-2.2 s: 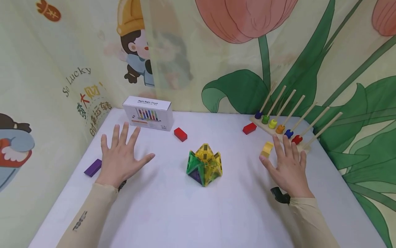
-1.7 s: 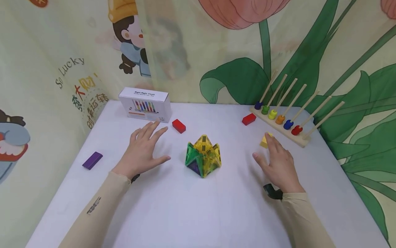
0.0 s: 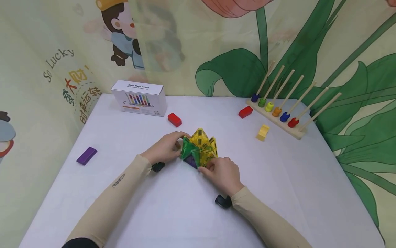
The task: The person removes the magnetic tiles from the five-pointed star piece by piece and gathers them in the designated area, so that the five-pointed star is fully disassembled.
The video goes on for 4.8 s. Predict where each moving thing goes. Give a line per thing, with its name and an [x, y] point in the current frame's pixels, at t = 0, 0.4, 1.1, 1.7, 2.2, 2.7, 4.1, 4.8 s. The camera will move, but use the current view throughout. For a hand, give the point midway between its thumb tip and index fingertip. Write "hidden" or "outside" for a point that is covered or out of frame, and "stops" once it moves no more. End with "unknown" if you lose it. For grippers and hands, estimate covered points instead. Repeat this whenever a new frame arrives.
green triangle tile: [197, 156] [201, 158] [206, 158] [206, 159] [207, 159] [208, 160] [246, 158] [246, 159]
green triangle tile: [187, 147] [190, 152] [193, 156] stops
purple triangle tile: [191, 161] [196, 163] [201, 164] [200, 164] [200, 164] [201, 164] [202, 162] hidden
left hand: [186, 145] [185, 150] [191, 152] [195, 159] stops
right hand: [202, 171] [208, 169] [211, 168] [206, 166] [207, 165] [208, 167] [249, 162] [196, 164]

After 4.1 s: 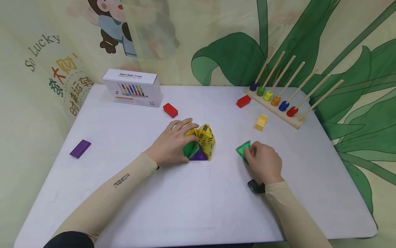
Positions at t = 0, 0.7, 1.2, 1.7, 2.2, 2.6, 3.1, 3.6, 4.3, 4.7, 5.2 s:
green triangle tile: [191, 149] [185, 152] [186, 155] [209, 170] [228, 185] [217, 186] [209, 192] stops
purple triangle tile: [199, 155] hidden hidden [196, 153] [197, 153] [197, 153] [196, 153] [193, 154] [193, 156] [198, 159] [206, 159]
right hand: [247, 154] [192, 157] [198, 159] [221, 171] [243, 189] [233, 188] [204, 160] [196, 151] [195, 155] [200, 162] [207, 162]

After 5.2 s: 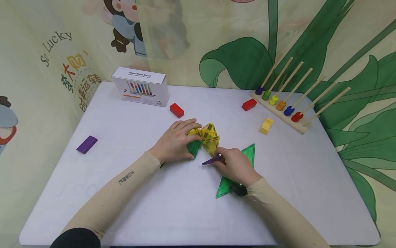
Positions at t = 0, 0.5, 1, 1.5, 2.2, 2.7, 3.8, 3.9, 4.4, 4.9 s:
purple triangle tile: [212, 160] [236, 159] [279, 165] [286, 163] stops
left hand: [197, 149] [196, 149] [197, 148] [197, 148] [197, 148] [196, 147] [189, 128] [192, 130] [192, 132] [189, 134]
right hand: [212, 163] [238, 162] [280, 166] [292, 163] [238, 155] [193, 155] [193, 151] [193, 152] [196, 155] [198, 148]

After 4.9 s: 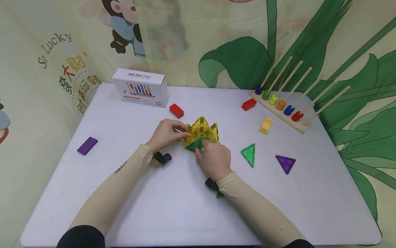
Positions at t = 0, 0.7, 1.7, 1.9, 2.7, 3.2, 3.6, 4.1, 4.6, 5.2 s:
green triangle tile: [199, 143] [201, 141] [200, 139] [202, 139] [210, 139] [233, 130] stops
left hand: [189, 134] [187, 137] [189, 140] [194, 142] stops
right hand: [198, 149] [199, 142] [200, 142] [200, 142] [209, 144] [235, 132] [236, 132] [199, 141] stops

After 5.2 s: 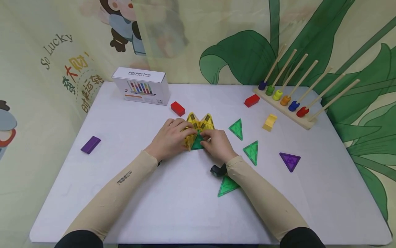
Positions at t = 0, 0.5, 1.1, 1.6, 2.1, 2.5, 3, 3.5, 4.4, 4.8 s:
dark green triangle tile: [197, 143] [198, 143] [202, 141] [202, 142] [200, 142] [193, 153] [204, 153] [216, 152] [222, 155] [221, 154]
yellow triangle tile: hidden hidden [197, 149] [197, 150] [196, 150] [184, 147] [159, 161] [135, 176] [138, 179] [138, 179]
left hand: [192, 141] [193, 141] [190, 142] [192, 148] [192, 148] [183, 150] [149, 167] [128, 178] [190, 129] [190, 135]
right hand: [199, 140] [199, 141] [200, 144] [199, 145] [199, 147] [195, 152] [205, 152] [218, 149] stops

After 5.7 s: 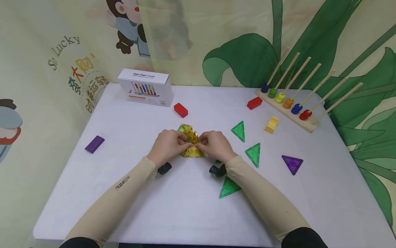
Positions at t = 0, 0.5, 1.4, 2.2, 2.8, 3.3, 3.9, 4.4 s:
magnetic tile star: [190, 139] [187, 139] [186, 139] [186, 135] [185, 135] [184, 131] stops
yellow triangle tile: [196, 138] [196, 136] [214, 122] stops
yellow triangle tile: [194, 152] [194, 150] [192, 149] [192, 149] [192, 149] [195, 150] [197, 143] [195, 146]
right hand: [196, 144] [196, 142] [217, 122] [187, 139] [187, 139] [190, 140] [196, 147] [193, 152]

